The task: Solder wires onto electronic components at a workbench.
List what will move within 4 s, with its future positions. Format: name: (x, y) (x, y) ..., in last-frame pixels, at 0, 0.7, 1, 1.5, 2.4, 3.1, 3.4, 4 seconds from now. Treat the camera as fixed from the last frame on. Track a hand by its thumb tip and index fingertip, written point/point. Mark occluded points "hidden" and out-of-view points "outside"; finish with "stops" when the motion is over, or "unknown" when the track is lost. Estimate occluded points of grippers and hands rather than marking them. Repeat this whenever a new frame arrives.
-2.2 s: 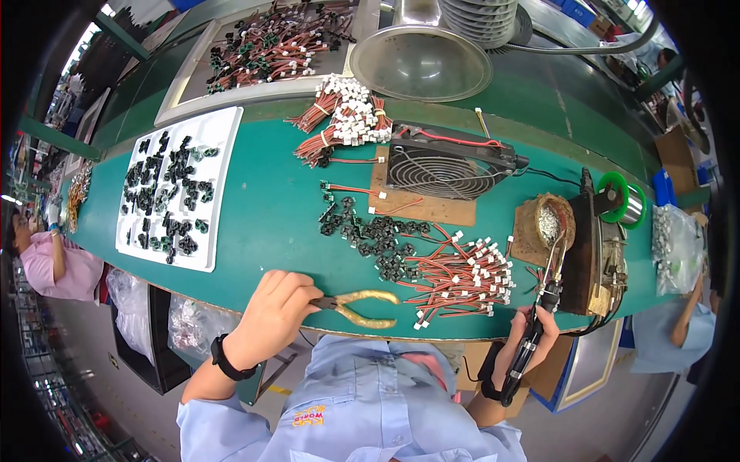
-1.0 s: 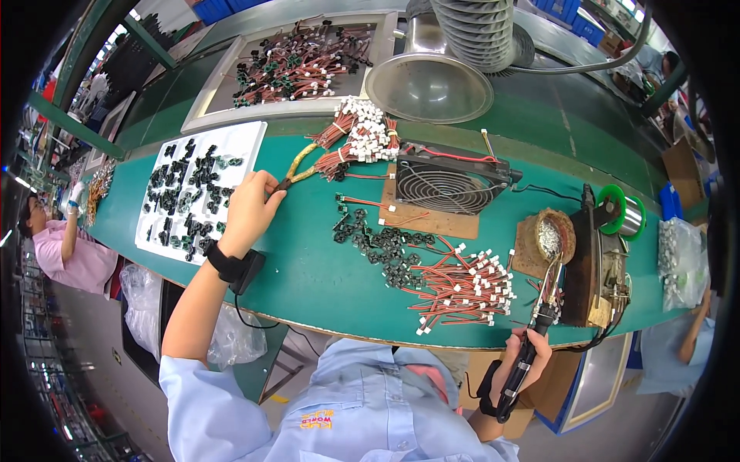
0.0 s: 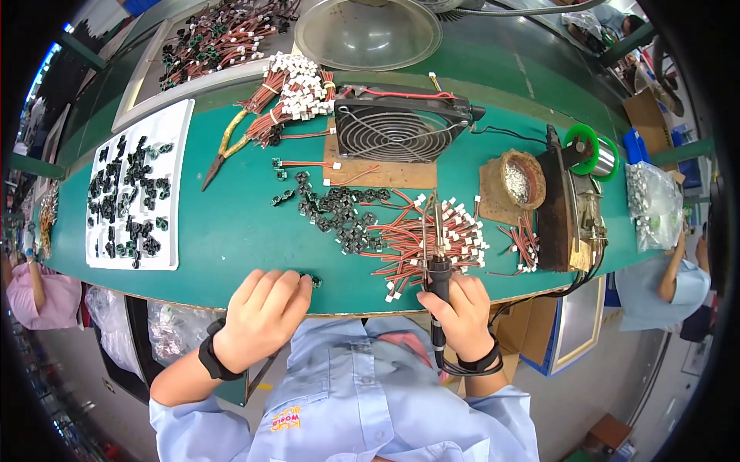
black soldering iron with solder feed tube: (438, 281) (450, 288) (452, 279) (427, 280) (386, 285) (390, 284) stops
small black and green circuit component: (313, 281) (311, 290) (310, 306) (364, 329) (338, 335) (341, 333) stops
red and black wire with white connector: hidden hidden (403, 310) (379, 333) (350, 338) (354, 335) stops
left hand: (290, 290)/(302, 274) (305, 298)/(301, 279) (313, 317)/(311, 301) (354, 327)/(360, 309) (320, 326)/(341, 320) (328, 324)/(345, 316) stops
right hand: (434, 297)/(429, 295) (410, 314)/(432, 311) (404, 315)/(440, 298) (384, 335)/(421, 309) (352, 346)/(373, 321) (354, 342)/(376, 315) (357, 340)/(378, 313) (359, 341)/(382, 314)

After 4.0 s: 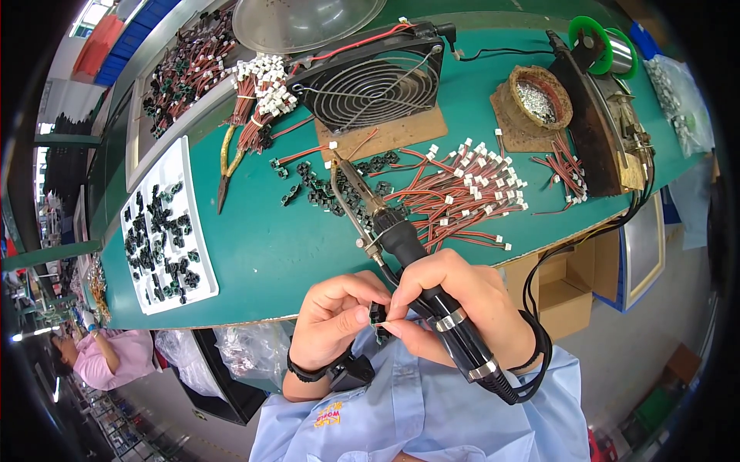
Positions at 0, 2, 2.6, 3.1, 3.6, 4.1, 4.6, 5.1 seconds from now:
black soldering iron with solder feed tube: (412, 256) hidden (416, 252) (416, 252) (424, 251) (515, 231) (642, 267) (566, 211)
small black and green circuit component: (378, 321) hidden (384, 316) (384, 315) (390, 321) (376, 305) (349, 306) (359, 295)
red and black wire with white connector: (385, 322) hidden (395, 316) (394, 316) (402, 319) (420, 277) (388, 274) (395, 261)

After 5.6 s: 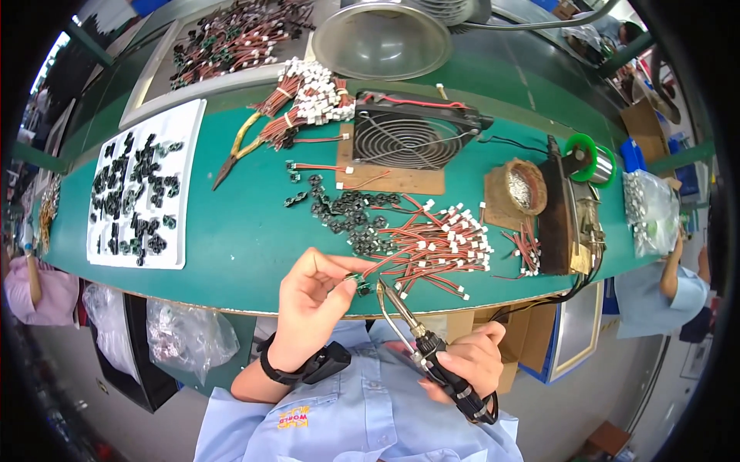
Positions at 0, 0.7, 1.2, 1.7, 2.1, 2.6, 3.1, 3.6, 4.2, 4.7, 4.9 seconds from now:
black soldering iron with solder feed tube: (432, 351) (429, 355) (430, 354) (432, 354) (430, 352) (429, 353) (430, 356) (440, 358) (528, 277) (459, 286) (465, 282)
small black and green circuit component: (360, 283) (359, 282) (361, 284) (361, 283) (363, 283) (362, 284) (360, 285) (363, 286) (351, 293) (244, 230) (244, 230)
red and black wire with white connector: (391, 259) (389, 260) (389, 260) (387, 258) (388, 259) (387, 260) (386, 260) (388, 263) (394, 268) (276, 223) (276, 223)

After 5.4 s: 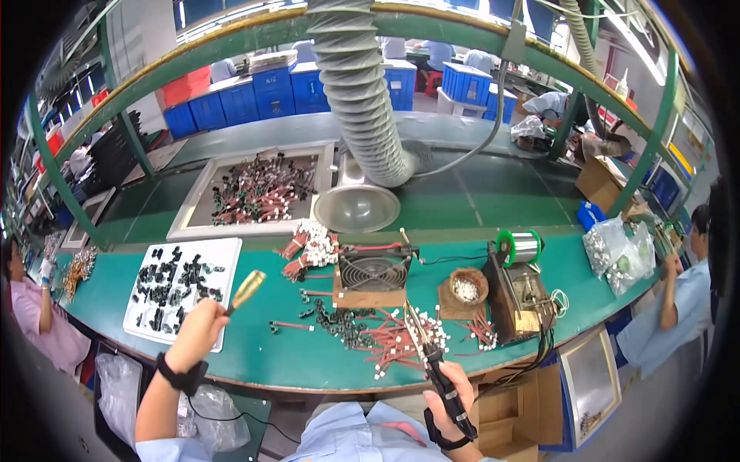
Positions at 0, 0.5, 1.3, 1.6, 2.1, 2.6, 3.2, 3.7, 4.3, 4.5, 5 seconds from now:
yellow-handled pliers: (240, 298) (312, 358) (312, 358) (312, 358) (319, 358) (400, 369) (377, 374) (369, 365) (319, 356) (313, 350) (313, 350)
black soldering iron with solder feed tube: (435, 364) (377, 389) (253, 354) (268, 367) (306, 375) (331, 377) (348, 371) (344, 376) (306, 362) (356, 354) (379, 356)
left hand: (227, 321)/(219, 315) (322, 396)/(320, 376) (263, 367)/(268, 349) (280, 381)/(273, 368) (324, 415)/(305, 395) (340, 417)/(324, 397) (349, 409)/(347, 389) (336, 407)/(343, 388) (316, 394)/(314, 366) (351, 391)/(344, 367) (359, 371)/(349, 373)
right hand: (418, 394)/(436, 366) (374, 420)/(382, 391) (324, 422)/(317, 391) (337, 385)/(336, 367) (334, 369)/(331, 355) (399, 381)/(416, 379) (377, 386)/(397, 384) (379, 370)/(391, 366) (330, 384)/(334, 365) (359, 387)/(344, 381) (372, 388)/(368, 383)

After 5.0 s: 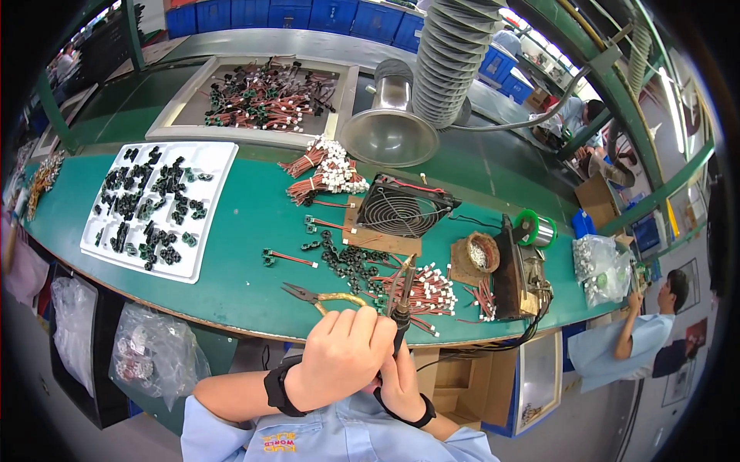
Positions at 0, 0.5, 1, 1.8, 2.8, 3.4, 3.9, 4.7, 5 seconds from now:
yellow-handled pliers: (321, 300) (321, 300) (321, 300) (321, 300) (321, 300) (321, 300) (326, 306) (402, 326) (416, 331)
black soldering iron with solder feed tube: (400, 318) (409, 320) (408, 332) (415, 334) (405, 326) (284, 326) (310, 340) (325, 342) (335, 344)
left hand: (380, 333)/(372, 336) (387, 329)/(384, 331) (404, 296)/(391, 292) (407, 302)/(401, 302) (387, 335)/(378, 337) (312, 357)/(320, 343) (327, 382)/(323, 359) (334, 384)/(344, 348) (336, 384)/(352, 345)
right hand: (382, 351)/(375, 344) (390, 347)/(385, 347) (393, 357)/(380, 350) (392, 361)/(380, 353) (387, 353)/(385, 341) (337, 367)/(332, 357) (340, 326)/(338, 309) (399, 337)/(412, 338) (406, 342)/(420, 342)

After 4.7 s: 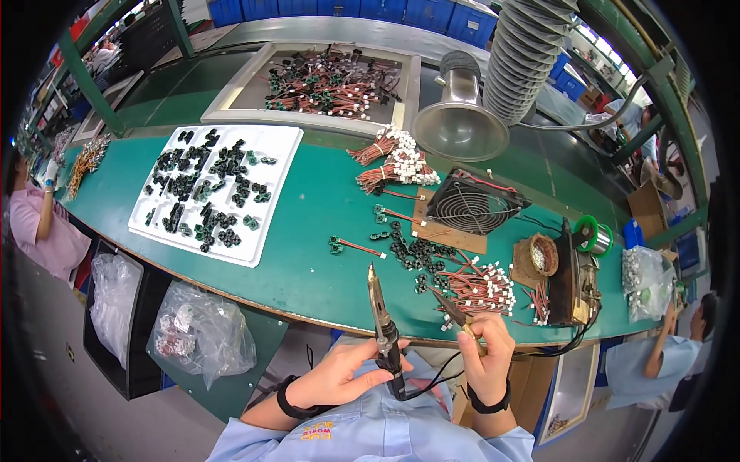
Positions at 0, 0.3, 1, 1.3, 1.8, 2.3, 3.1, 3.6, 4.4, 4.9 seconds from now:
yellow-handled pliers: (466, 323) (478, 331) (476, 344) (447, 348) (439, 323) (377, 294) stops
black soldering iron with solder feed tube: (387, 335) (397, 337) (409, 338) (411, 337) (370, 326) (415, 322) (457, 330) (468, 311) (475, 311) (477, 312)
left hand: (391, 378)/(405, 342) (393, 377)/(413, 339) (401, 373)/(422, 356) (401, 373)/(423, 351) (369, 358)/(391, 333) (405, 356)/(422, 329) (445, 337)/(433, 337) (458, 306)/(447, 309) (460, 310)/(450, 314) (461, 312)/(451, 316)
right hand: (459, 334)/(471, 336) (465, 340)/(478, 341) (460, 358)/(477, 357) (438, 360)/(456, 354) (430, 340)/(446, 332) (432, 336)/(407, 339) (444, 357)/(424, 351) (450, 365)/(417, 363) (450, 366)/(422, 366) (454, 367)/(424, 368)

